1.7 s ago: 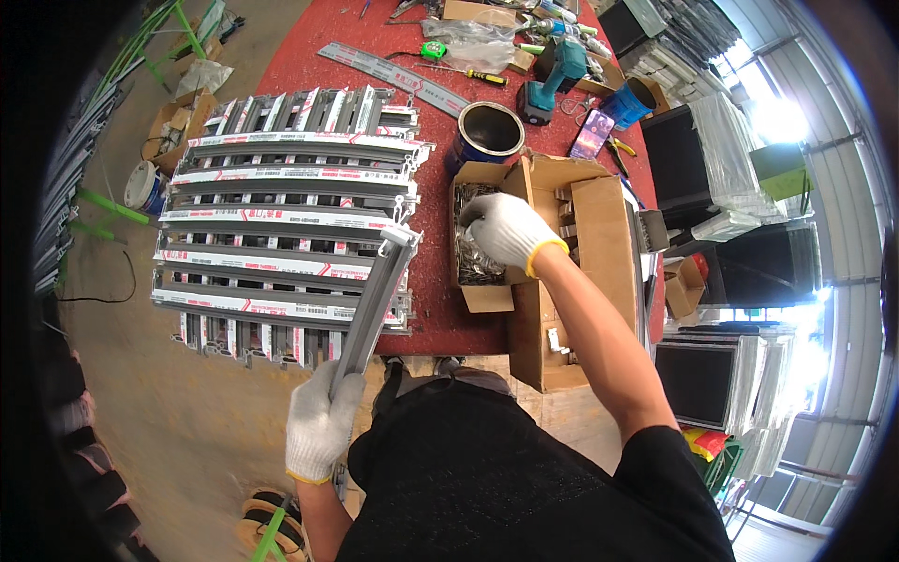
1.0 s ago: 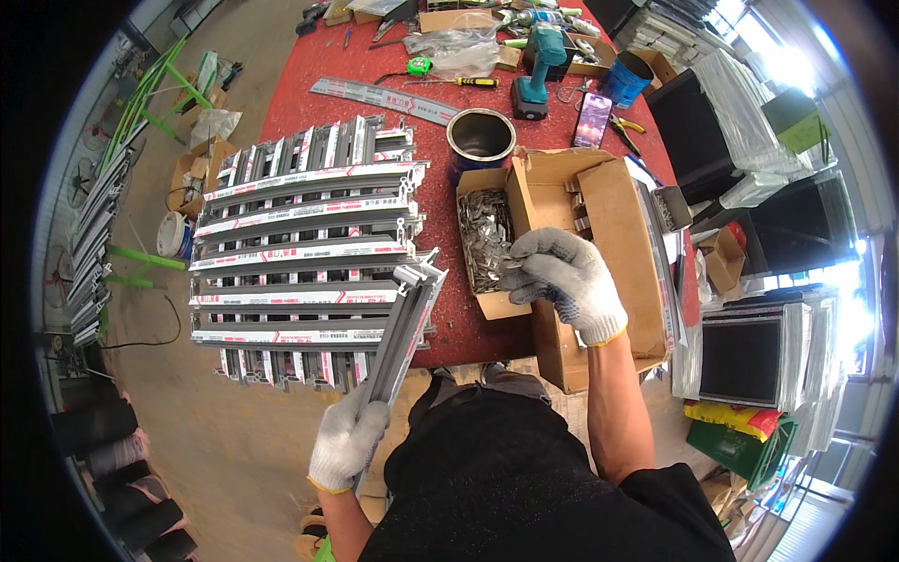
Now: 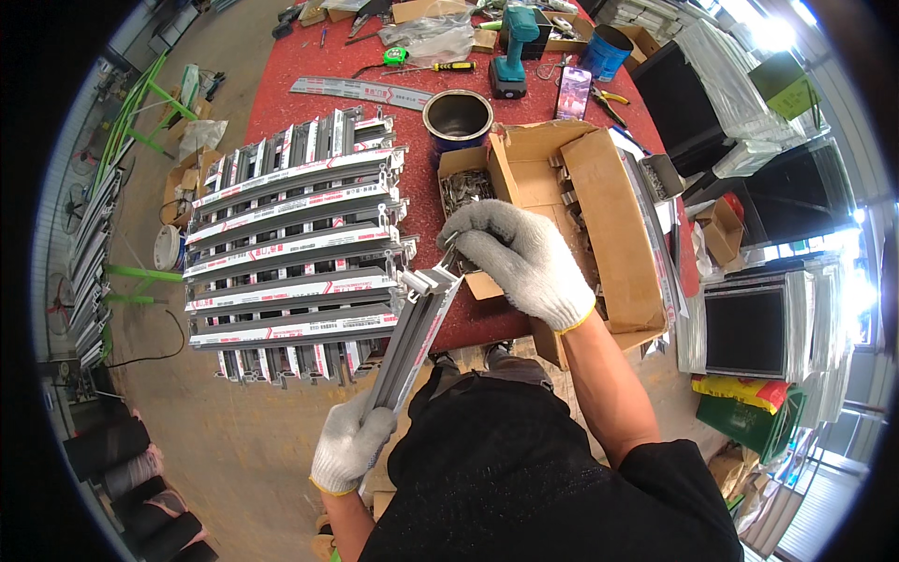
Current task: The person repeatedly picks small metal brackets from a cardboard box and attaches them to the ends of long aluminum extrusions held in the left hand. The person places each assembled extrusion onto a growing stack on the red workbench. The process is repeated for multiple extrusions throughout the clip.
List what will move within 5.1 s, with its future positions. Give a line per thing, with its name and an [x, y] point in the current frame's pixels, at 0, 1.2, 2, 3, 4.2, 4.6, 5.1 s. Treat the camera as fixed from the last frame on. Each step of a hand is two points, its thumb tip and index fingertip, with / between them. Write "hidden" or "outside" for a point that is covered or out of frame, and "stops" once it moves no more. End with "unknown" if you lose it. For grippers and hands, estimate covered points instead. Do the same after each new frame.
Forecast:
gray aluminum extrusion with white label: [396, 374] [393, 372] [392, 372] [398, 363] [383, 388] [366, 389] [363, 387]
left hand: [388, 410]/[389, 422] [391, 407]/[387, 415] [386, 405]/[382, 411] [393, 395]/[383, 384] [373, 414]/[369, 414] [357, 411]/[373, 417] [352, 410]/[370, 415]
right hand: [465, 240]/[453, 241] [459, 247]/[445, 247] [463, 250]/[446, 243] [455, 249]/[461, 249] [474, 279]/[454, 267] [461, 309]/[450, 299] [440, 327]/[444, 325]

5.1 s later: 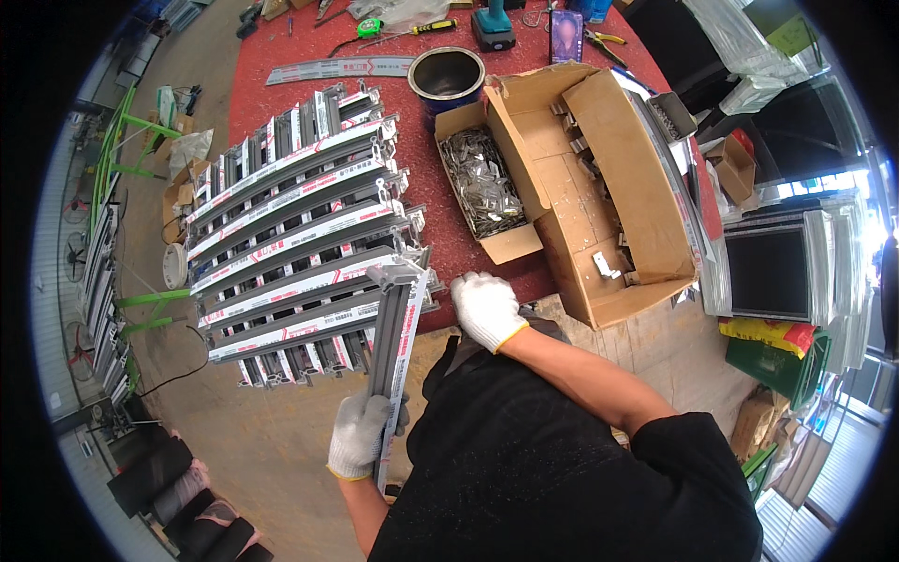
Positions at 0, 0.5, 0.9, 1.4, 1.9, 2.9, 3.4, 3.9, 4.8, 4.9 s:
gray aluminum extrusion with white label: [389, 371] [391, 364] [392, 364] [393, 363] [406, 357] [413, 364] [418, 369] [411, 372] [402, 324] [394, 322]
left hand: [381, 398]/[400, 399] [383, 391]/[402, 396] [383, 387]/[401, 390] [384, 384]/[402, 391] [397, 384]/[408, 390] [406, 395]/[415, 399] [407, 398]/[409, 403] [402, 398]/[417, 395] [400, 354]/[383, 329] [396, 357]/[364, 316]
right hand: [460, 296]/[465, 293] [468, 297]/[467, 291] [461, 301]/[464, 296] [455, 316]/[461, 314] [490, 308]/[480, 299] [488, 241]/[470, 235] [494, 250]/[479, 240] [484, 234]/[459, 245] [440, 236]/[439, 254] [440, 219]/[441, 241]

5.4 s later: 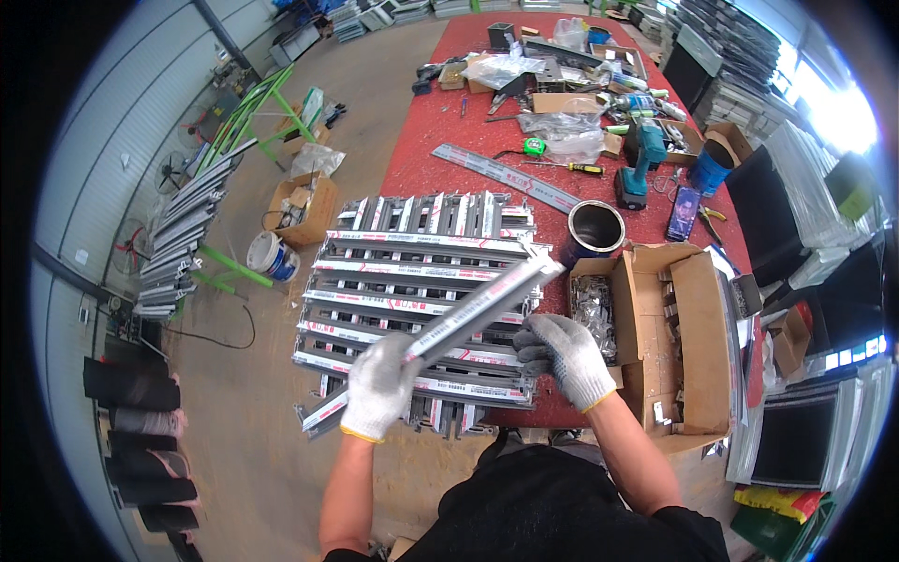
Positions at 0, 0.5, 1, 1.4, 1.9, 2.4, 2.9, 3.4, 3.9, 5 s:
gray aluminum extrusion with white label: [428, 344] [402, 264] [432, 206] [438, 217] stops
gray aluminum extrusion with white label: [508, 176] [508, 176] [508, 176] [508, 176] [508, 176] [520, 152] [522, 248] [501, 441] [522, 440] [540, 423]
left hand: [415, 364]/[410, 346] [378, 278]/[377, 260] [415, 211]/[417, 200] [417, 223]/[422, 213] [393, 233]/[389, 202] [322, 325]/[305, 293] [412, 291]/[408, 233] [493, 454]/[486, 431] [508, 462]/[508, 465] [533, 439]/[530, 440]
right hand: [538, 315]/[524, 326] [598, 349]/[586, 349] [637, 390]/[628, 387] [636, 350]/[629, 350] [563, 185]/[571, 183] [544, 169]/[543, 167] [576, 289]/[577, 276] [550, 451]/[545, 435] [648, 334]/[650, 325] [628, 357]/[630, 353]

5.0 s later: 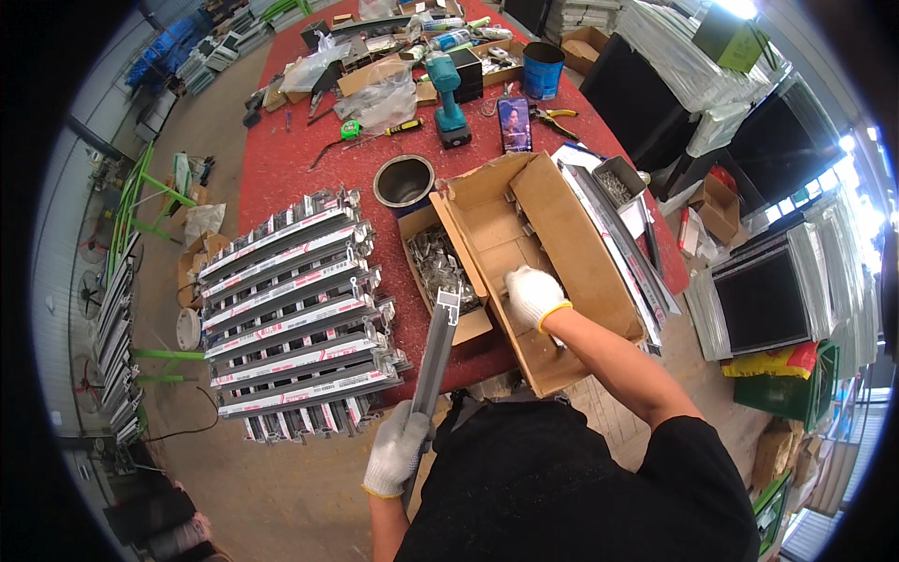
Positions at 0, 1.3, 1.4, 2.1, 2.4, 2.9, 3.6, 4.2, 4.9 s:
gray aluminum extrusion with white label: [426, 393] [438, 391] [436, 391] [422, 381] [385, 402] [377, 405] [375, 401] [386, 404] [398, 406]
aluminum corner bracket: hidden [492, 292] [489, 292] [474, 283] [393, 303] [374, 309] [371, 315] [391, 309] [413, 318]
left hand: [420, 412]/[429, 412] [440, 421]/[439, 414] [445, 431]/[438, 413] [428, 427]/[415, 404] [406, 435]/[390, 414] [396, 434]/[382, 417] [395, 435]/[381, 416] [407, 436]/[393, 416] [415, 443]/[403, 422]
right hand: [514, 290]/[516, 286] [488, 308]/[488, 283] [488, 308]/[486, 279] [503, 279]/[486, 260] [526, 283]/[524, 266] [445, 291]/[445, 284] [438, 263]/[442, 268] [437, 279]/[432, 280] [459, 279]/[443, 279]

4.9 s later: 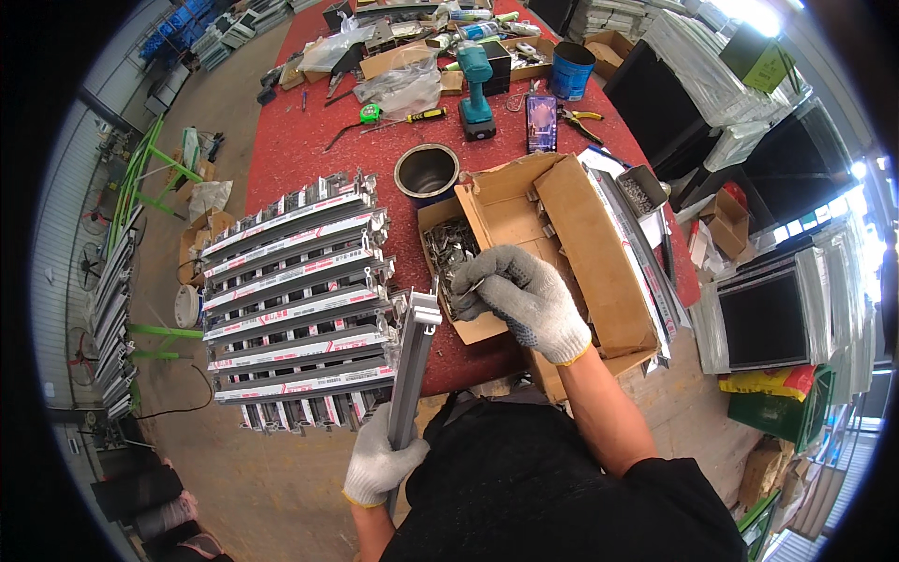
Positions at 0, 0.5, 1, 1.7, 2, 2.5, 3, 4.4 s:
gray aluminum extrusion with white label: [405, 402] [413, 412] [422, 391] [420, 390] [419, 388] [422, 391] [428, 400] [364, 434]
aluminum corner bracket: [427, 313] [441, 334] [487, 337] [487, 334] [492, 328] [492, 334] [499, 351] [351, 360]
small flat metal clip: [461, 288] [458, 270] [476, 277] [474, 282] hidden hidden hidden hidden
left hand: [421, 442]/[409, 419] [426, 453]/[416, 429] [418, 425]/[391, 399] [413, 422]/[386, 394] [411, 421]/[384, 393] [411, 426]/[387, 395] [416, 436]/[394, 401] [394, 455]/[361, 437]
right hand: [485, 278]/[467, 277] [477, 265]/[465, 256] [500, 271]/[485, 255] [491, 282]/[491, 264] [481, 284]/[484, 273] [493, 278]/[474, 285] [485, 292]/[470, 298] [423, 214]/[431, 211]

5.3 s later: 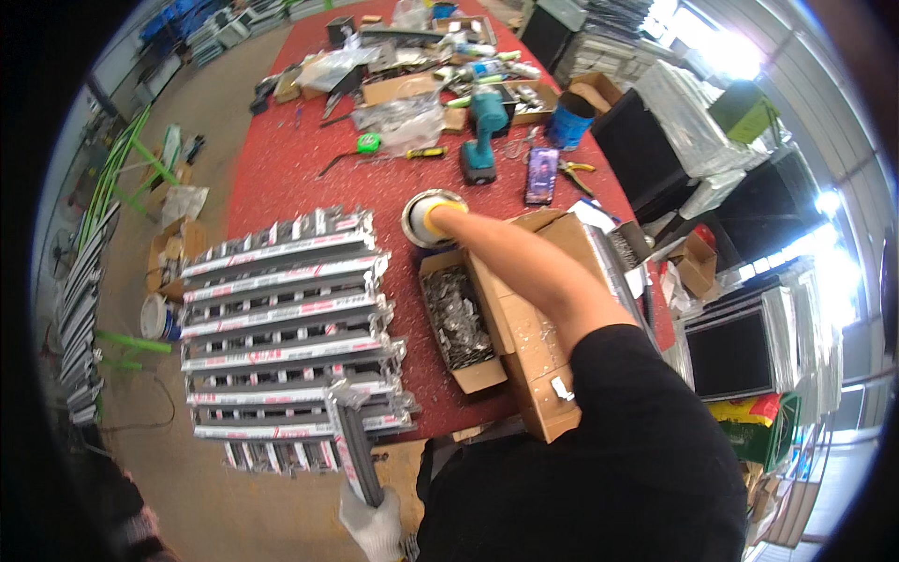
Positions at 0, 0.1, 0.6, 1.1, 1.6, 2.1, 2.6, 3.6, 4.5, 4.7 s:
gray aluminum extrusion with white label: [361, 471] [365, 468] [352, 469] [342, 467] [347, 475] [350, 476] [373, 478] [380, 467] [396, 463] [395, 462]
aluminum corner bracket: [350, 396] [356, 391] [349, 384] [381, 391] [391, 400] [391, 402] [405, 402] [427, 395] [465, 413] [466, 412]
left hand: [386, 490]/[358, 477] [385, 487]/[361, 476] [376, 489]/[357, 480] [355, 488]/[335, 465] [357, 495]/[339, 469] [360, 497]/[341, 472] [383, 503]/[361, 483] [386, 494]/[361, 465] stops
right hand: [423, 240]/[430, 236] [426, 229]/[434, 224] [473, 304]/[479, 298] [473, 408]/[478, 405] [490, 399]/[487, 387] [489, 397]/[489, 389] [472, 398]/[473, 392] [475, 408]/[475, 399] [457, 381]/[456, 368] [458, 383]/[454, 369]

